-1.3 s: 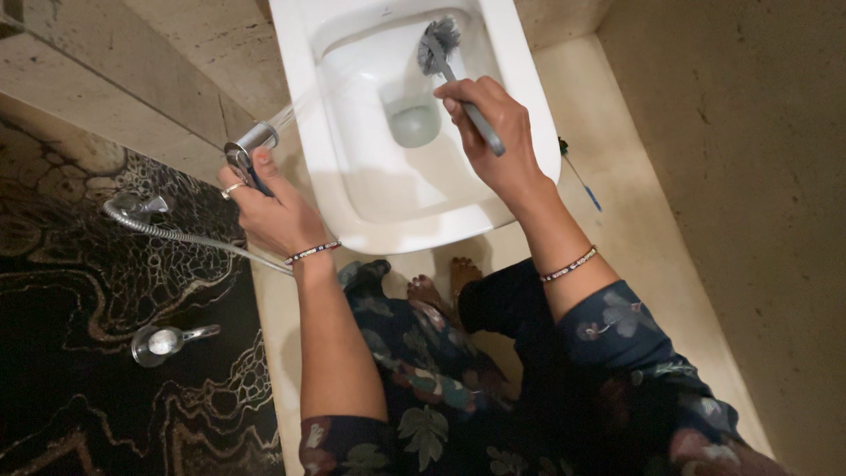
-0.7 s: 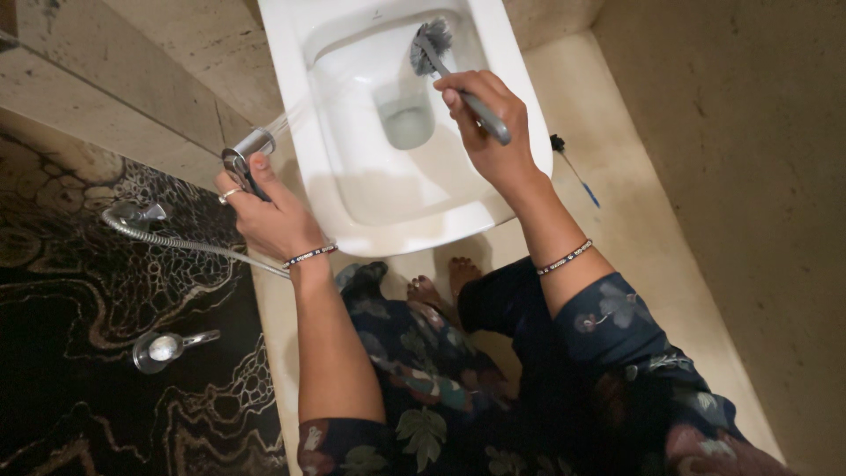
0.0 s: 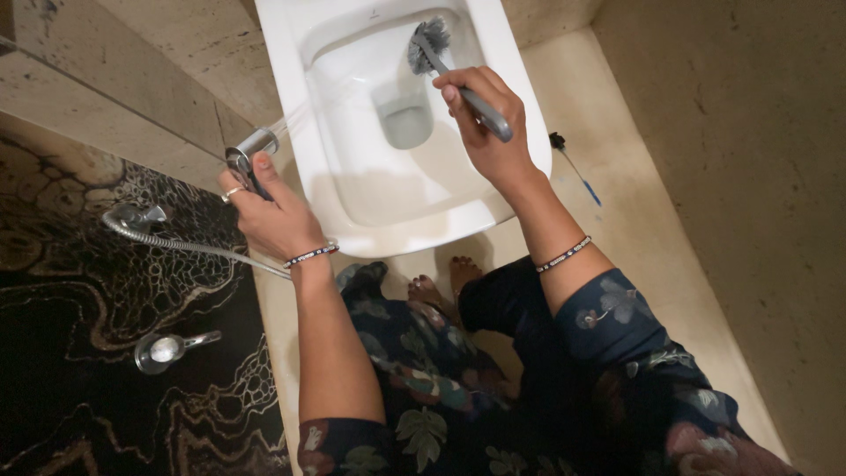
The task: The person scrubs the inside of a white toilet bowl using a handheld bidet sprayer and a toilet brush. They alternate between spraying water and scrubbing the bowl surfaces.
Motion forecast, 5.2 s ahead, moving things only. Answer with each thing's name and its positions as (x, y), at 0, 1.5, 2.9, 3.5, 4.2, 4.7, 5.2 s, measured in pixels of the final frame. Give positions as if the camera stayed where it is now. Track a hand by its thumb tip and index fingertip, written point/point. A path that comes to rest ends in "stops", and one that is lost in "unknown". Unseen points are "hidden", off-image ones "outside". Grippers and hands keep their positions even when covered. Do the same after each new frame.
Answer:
chrome handheld bidet sprayer: (246, 161) (250, 159) (259, 157) (268, 153) (308, 153) stops
grey toilet brush: (452, 81) (452, 83) (446, 109) (421, 119) (406, 125) (397, 134) (405, 137)
left hand: (259, 155)/(249, 165) (263, 153)/(256, 169) (274, 150)/(263, 163) (282, 149)/(266, 156) (320, 148)/(300, 151) stops
right hand: (445, 85)/(440, 85) (441, 90)/(438, 90) (444, 102)/(446, 101) (411, 125)/(425, 103) (407, 135)/(418, 127) (394, 153)/(401, 142) (403, 153)/(409, 144)

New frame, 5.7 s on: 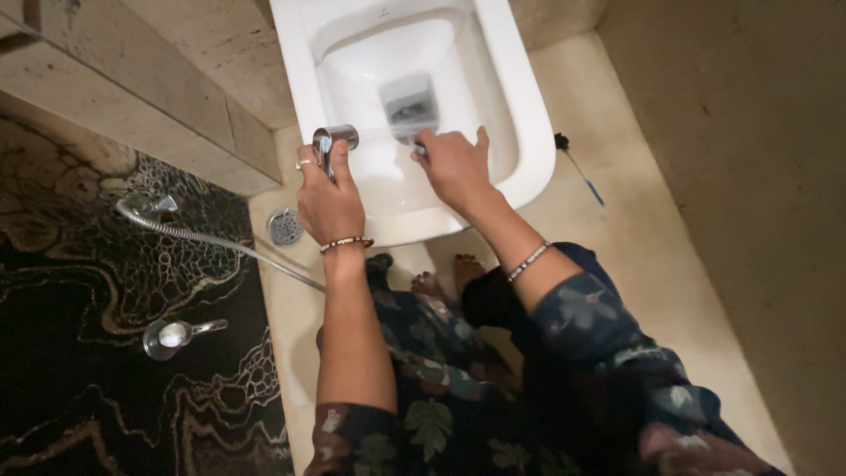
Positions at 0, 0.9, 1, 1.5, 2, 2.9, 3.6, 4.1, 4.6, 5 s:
grey toilet brush: (416, 136) (416, 131) (412, 133) (417, 125) (423, 131) (427, 149) (424, 150) (420, 154) stops
left hand: (340, 143)/(317, 149) (344, 143)/(328, 153) (346, 142)/(330, 152) (343, 147)/(325, 153) (345, 145)/(325, 149) (343, 136)/(325, 142) (343, 133)/(328, 145) (335, 132)/(316, 137) stops
right hand: (412, 152)/(418, 142) (423, 138)/(427, 126) (415, 143)/(418, 132) (430, 132)/(426, 120) (434, 138)/(435, 132) (436, 159)/(439, 161) (428, 159)/(430, 162) (422, 164)/(424, 173) (419, 164)/(422, 176) (412, 164)/(413, 174)

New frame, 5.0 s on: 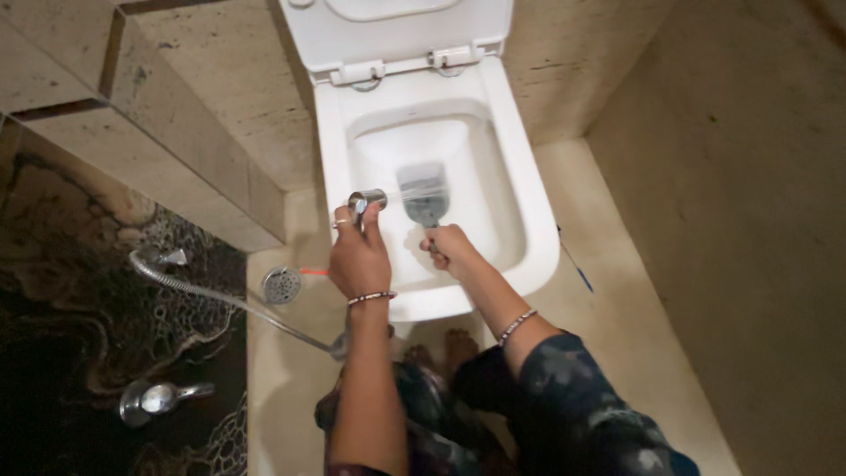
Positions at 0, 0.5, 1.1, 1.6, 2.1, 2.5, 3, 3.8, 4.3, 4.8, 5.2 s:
chrome handheld bidet sprayer: (361, 210) (366, 207) (364, 213) (363, 215) (357, 208) (357, 212) (358, 210) (355, 211) (352, 212) (353, 212) (342, 216)
left hand: (372, 205)/(353, 209) (378, 204)/(360, 210) (377, 208)/(361, 216) (376, 210)/(358, 220) (369, 207)/(351, 214) (370, 208)/(351, 215) (371, 206)/(350, 214) (368, 207)/(348, 214) (365, 209)/(344, 214) (368, 208)/(347, 214) (356, 213)/(336, 219)
right hand: (427, 235)/(428, 245) (424, 244)/(426, 254) (421, 236)/(423, 247) (430, 227)/(431, 236) (429, 250)/(433, 262) (418, 236)/(420, 245) (430, 246)/(430, 256) (432, 242)/(430, 252) (422, 229)/(422, 234) (440, 241)/(444, 245) (424, 229)/(427, 236)

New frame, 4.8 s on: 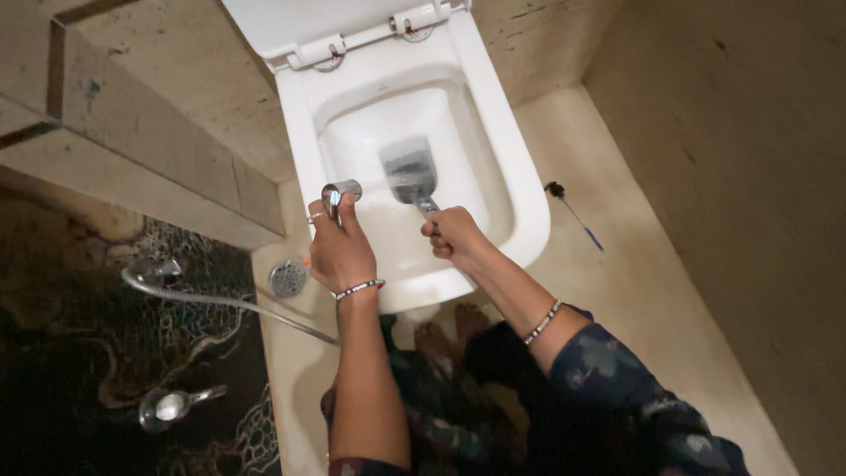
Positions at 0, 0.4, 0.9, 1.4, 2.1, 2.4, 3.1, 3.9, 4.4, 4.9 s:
grey toilet brush: (426, 205) (421, 200) (422, 208) (405, 201) (414, 196) (418, 201) (420, 195) (421, 200) (417, 208) (412, 202)
right hand: (431, 220)/(436, 224) (415, 209)/(419, 216) (420, 229)/(425, 234) (392, 224)/(398, 232) (405, 203)/(413, 210) (411, 221)/(419, 229) (418, 199)/(426, 207) (416, 210)/(424, 216) (419, 229)/(428, 233) (403, 229)/(408, 230)

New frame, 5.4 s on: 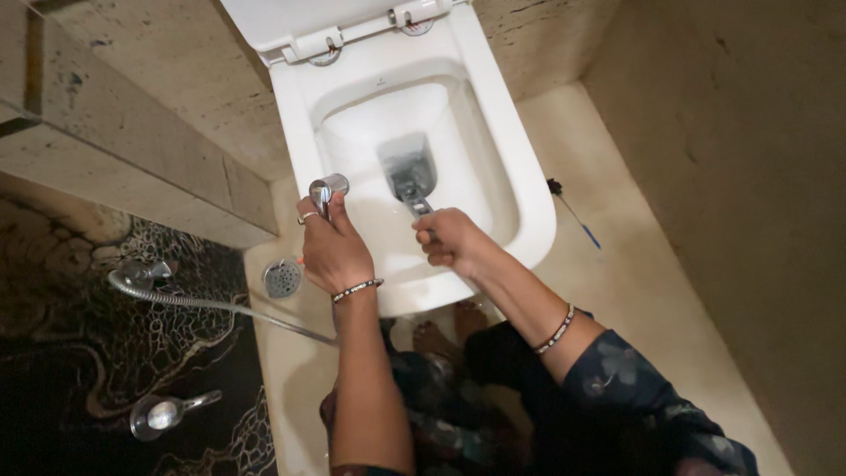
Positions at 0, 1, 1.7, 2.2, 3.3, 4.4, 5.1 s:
chrome handheld bidet sprayer: (322, 197) (334, 198) (328, 199) (335, 198) (348, 204) stops
left hand: (336, 196)/(317, 206) (345, 195)/(328, 205) (341, 195)/(324, 206) (348, 196)/(327, 200) (359, 202)/(340, 210) stops
right hand: (419, 225)/(429, 230) (424, 225)/(432, 229) (416, 213)/(420, 218) (429, 217)/(437, 222) (432, 199)/(444, 204) (417, 202)/(424, 208) (432, 220)/(444, 226)

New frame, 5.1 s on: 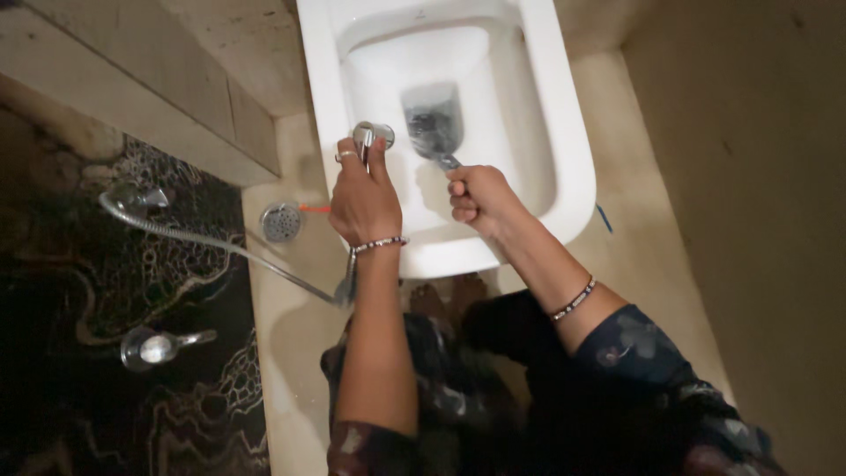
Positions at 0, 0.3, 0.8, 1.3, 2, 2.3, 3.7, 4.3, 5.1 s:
grey toilet brush: (447, 161) (455, 140) (445, 161) (445, 152) (459, 147) (458, 153) (449, 161) (443, 156) (454, 156)
left hand: (377, 142)/(359, 151) (378, 144)/(357, 152) (375, 140)/(354, 144) (372, 139)/(352, 147) (368, 140)/(350, 147) (376, 141)/(354, 148) (373, 138)/(342, 133) (380, 138)/(354, 134) (385, 142)/(359, 140)
right hand: (451, 176)/(464, 183) (465, 143)/(475, 149) (448, 181)/(459, 190) (440, 168)/(450, 176) (488, 177)/(495, 160) (479, 189)/(479, 179) (486, 183)/(485, 187) (462, 180)/(459, 179) (469, 187)/(467, 185)

